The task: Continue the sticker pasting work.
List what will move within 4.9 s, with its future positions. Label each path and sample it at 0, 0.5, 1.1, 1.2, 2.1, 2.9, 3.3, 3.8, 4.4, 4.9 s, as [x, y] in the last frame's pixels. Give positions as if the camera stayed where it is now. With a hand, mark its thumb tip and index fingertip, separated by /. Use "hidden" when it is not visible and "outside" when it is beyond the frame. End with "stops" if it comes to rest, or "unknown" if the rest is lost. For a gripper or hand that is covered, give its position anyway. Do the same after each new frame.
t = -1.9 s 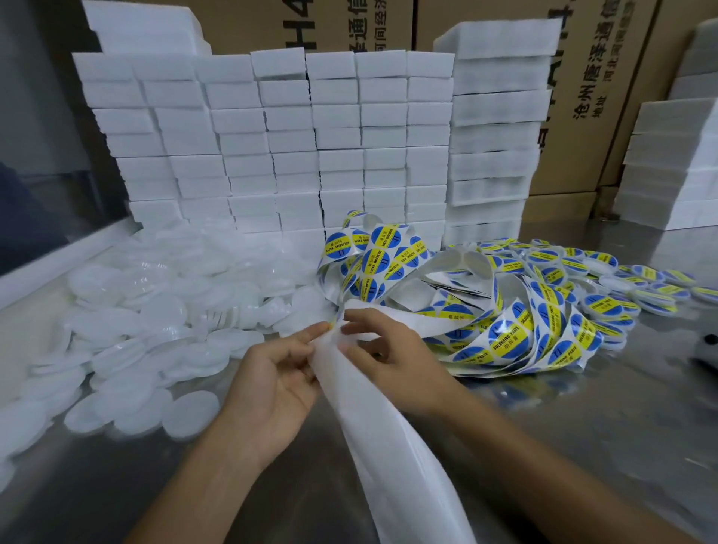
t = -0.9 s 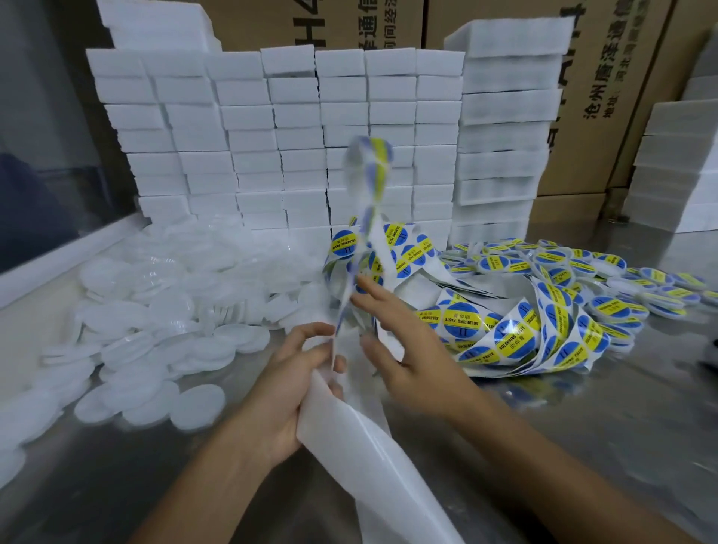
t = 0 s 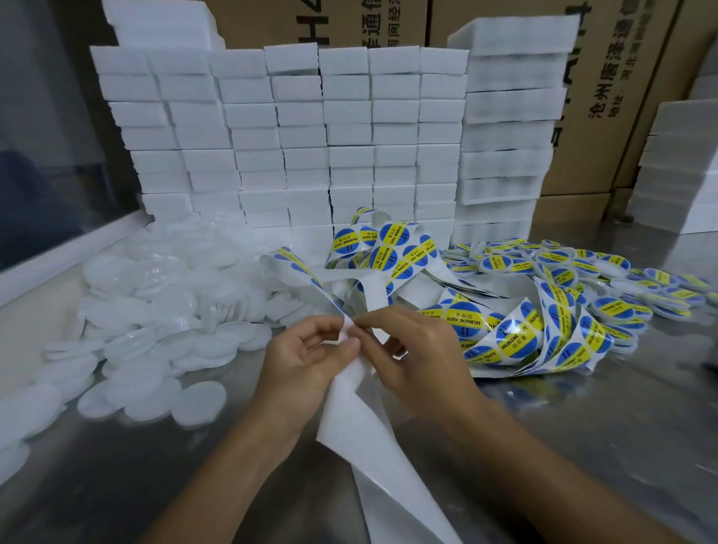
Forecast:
long white backing strip with blue and yellow stickers: [350, 376] [347, 359] [347, 407] [352, 415] stops
round blue and yellow sticker: [367, 309] [381, 299] [320, 321] [314, 326] [305, 349] [324, 346] [338, 322] [342, 321] [346, 319] [328, 337]
white plastic disc: [200, 404] [200, 404] [200, 404] [203, 404] [228, 405] [266, 364] [289, 349] [327, 335] [317, 337] [325, 338]
left hand: [358, 339]/[356, 330] [341, 349]/[338, 325] [339, 365]/[337, 359] [297, 376]/[290, 363] [226, 405]/[171, 361] [282, 363]/[273, 355] [296, 362]/[288, 342] [314, 343]/[302, 318] [299, 348]/[292, 336] [305, 351]/[301, 336]
right hand: [357, 327]/[354, 325] [399, 301]/[395, 311] [340, 342]/[333, 332] [334, 350]/[330, 337] [333, 352]/[320, 343] [338, 349]/[335, 330] [347, 331]/[353, 327] [341, 343]/[358, 312] [361, 322]/[358, 316] [344, 335]/[342, 329]

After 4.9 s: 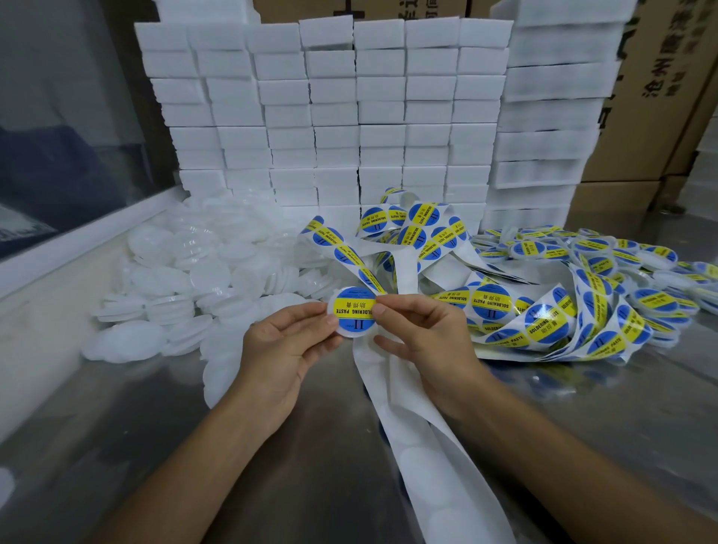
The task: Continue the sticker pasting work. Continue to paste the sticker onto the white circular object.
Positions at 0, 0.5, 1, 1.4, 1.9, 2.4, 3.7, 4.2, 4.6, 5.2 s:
long white backing strip with blue and yellow stickers: [381, 370] [381, 370] [381, 370] [381, 370] [381, 370] [381, 370] [384, 337] [378, 337] [379, 336] [380, 350]
round blue and yellow sticker: [355, 310] [354, 312] [359, 313] [370, 322] [379, 333] [358, 334] [406, 279] hidden hidden hidden
white plastic disc: [351, 311] [352, 312] [358, 313] [369, 322] [377, 333] [356, 335] [406, 278] hidden hidden hidden
round blue and yellow sticker: hidden hidden hidden hidden hidden hidden [343, 289] [339, 291] [341, 291] [363, 297]
left hand: [332, 321]/[328, 308] [337, 323]/[327, 308] [342, 324]/[334, 305] [355, 332]/[362, 308] [363, 339]/[370, 314] [331, 322]/[347, 321] [357, 308]/[362, 316] [351, 314]/[357, 305] [355, 314]/[361, 306] [371, 308]/[370, 327]
right hand: [370, 309]/[368, 302] [368, 312]/[369, 306] [367, 309]/[381, 294] [385, 303]/[374, 318] [366, 304]/[388, 335] [345, 334]/[359, 317] [409, 289]/[405, 272] [542, 230]/[571, 225] [506, 236]/[509, 223] [378, 309]/[376, 301]

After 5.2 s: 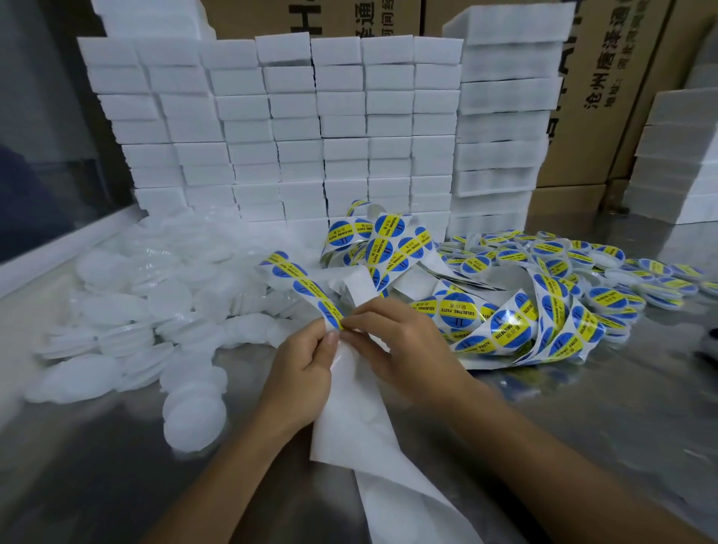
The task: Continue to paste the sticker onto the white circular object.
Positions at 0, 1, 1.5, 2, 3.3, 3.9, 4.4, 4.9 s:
round blue and yellow sticker: [330, 315] [323, 314] [338, 314] [352, 306] [353, 302] [360, 295] [335, 316] [333, 318]
white plastic disc: hidden hidden hidden hidden [299, 349] [309, 311] [331, 318] [332, 319]
left hand: [338, 326]/[340, 344] [326, 337]/[342, 326] [289, 350]/[237, 325] [270, 360]/[236, 339] [293, 354]/[297, 350] [296, 321]/[306, 308] [316, 326]/[310, 317] [318, 325]/[312, 316]
right hand: [346, 327]/[343, 318] [340, 328]/[333, 311] [351, 319]/[342, 310] [362, 315]/[358, 299] [362, 309]/[364, 300] [368, 300]/[368, 294] [349, 317]/[347, 309] [349, 321]/[346, 312]

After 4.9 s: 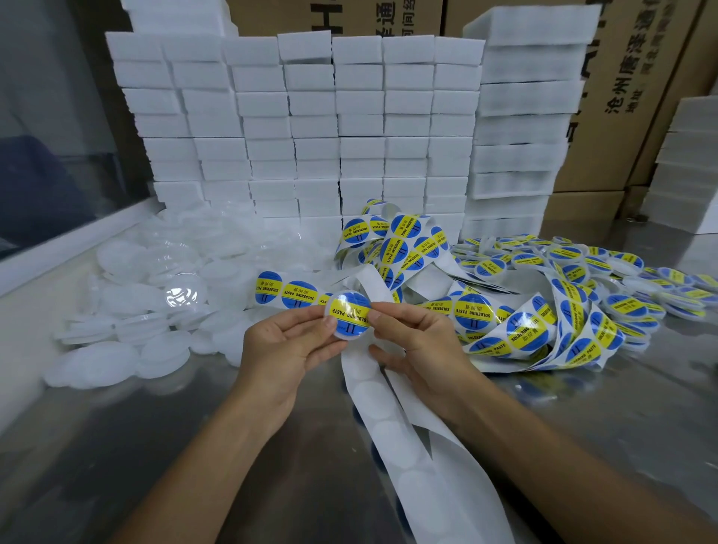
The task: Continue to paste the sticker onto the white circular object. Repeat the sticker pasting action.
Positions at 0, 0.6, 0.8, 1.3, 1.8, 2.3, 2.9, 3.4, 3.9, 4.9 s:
long white backing strip with blue and yellow stickers: [365, 370] [365, 370] [365, 370] [365, 370] [365, 370] [365, 370] [365, 370] [365, 370] [375, 346] [357, 363]
round blue and yellow sticker: [349, 314] [356, 317] [358, 312] [363, 311] [384, 325] [367, 326] [362, 332] [371, 334] hidden hidden
white plastic disc: [348, 315] [355, 318] [357, 312] [362, 311] [382, 325] [365, 326] [361, 332] [371, 334] hidden hidden
round blue and yellow sticker: hidden hidden hidden hidden hidden hidden hidden hidden [326, 316] [325, 293]
left hand: [334, 321]/[327, 312] [343, 326]/[339, 315] [350, 322]/[343, 315] [366, 324]/[357, 326] [379, 334]/[370, 336] [344, 321]/[351, 314] [349, 310]/[353, 316] [342, 305]/[358, 322] [331, 328]/[324, 333] [325, 311]/[306, 300]
right hand: [365, 317]/[362, 309] [366, 316]/[371, 315] [367, 309]/[380, 296] [366, 303]/[370, 299] [373, 295]/[395, 317] [378, 307]/[382, 315] [353, 333]/[359, 297] [347, 345]/[352, 297] [495, 241]/[508, 245] [347, 330]/[341, 301]

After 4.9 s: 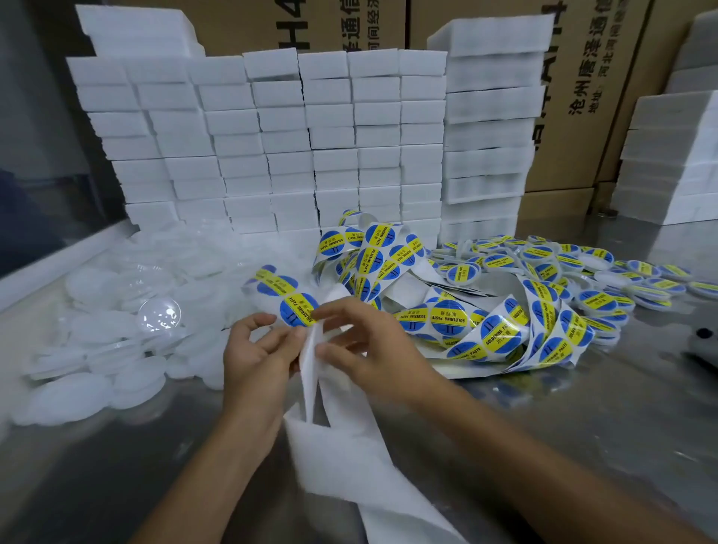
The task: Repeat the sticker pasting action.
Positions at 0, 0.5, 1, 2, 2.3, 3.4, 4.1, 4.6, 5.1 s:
long white backing strip with blue and yellow stickers: [325, 381] [330, 379] [331, 387] [335, 393] [340, 390] stops
round blue and yellow sticker: [298, 310] [328, 315] [324, 323] [315, 334] [317, 342] [344, 304] [327, 322] [327, 324] [336, 322]
white plastic disc: hidden hidden hidden hidden hidden [314, 318] [325, 323] [326, 325] [335, 322]
left hand: [300, 327]/[279, 318] [325, 346]/[330, 332] [323, 353]/[325, 357] [323, 360]/[341, 359] [297, 362]/[297, 357] [299, 328]/[297, 315] [310, 329]/[307, 317] [314, 329]/[304, 323] [327, 333]/[318, 323]
right hand: [321, 345]/[314, 317] [332, 339]/[330, 326] [338, 342]/[341, 339] [338, 341]/[333, 328] [334, 341]/[332, 324] [360, 304]/[356, 301] [346, 318]/[343, 312] [344, 320]/[343, 315] [349, 316]/[356, 315]

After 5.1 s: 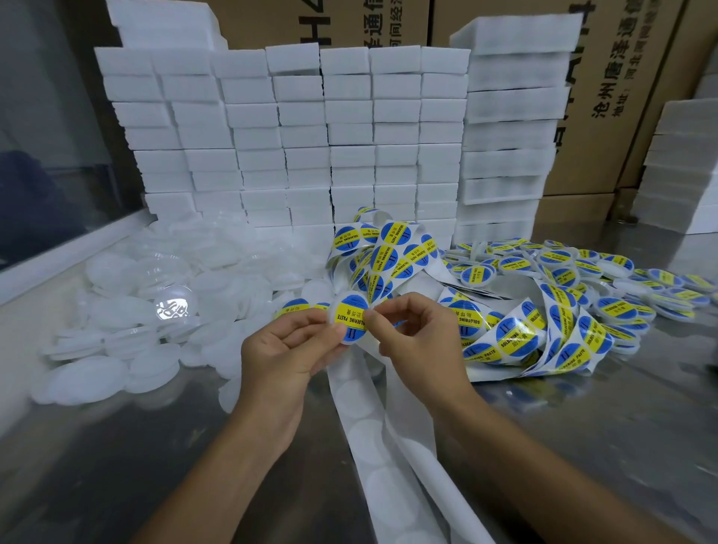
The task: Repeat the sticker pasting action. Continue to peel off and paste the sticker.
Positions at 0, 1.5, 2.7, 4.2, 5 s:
long white backing strip with blue and yellow stickers: [359, 381] [359, 381] [359, 381] [348, 361] [346, 359]
left hand: [343, 328]/[334, 317] [342, 330]/[338, 327] [338, 329]/[330, 310] [322, 351]/[302, 347] [330, 337]/[297, 313]
right hand: [364, 312]/[371, 311] [367, 312]/[371, 311] [356, 327]/[357, 298] [497, 247]/[510, 247] [418, 261]/[417, 265]

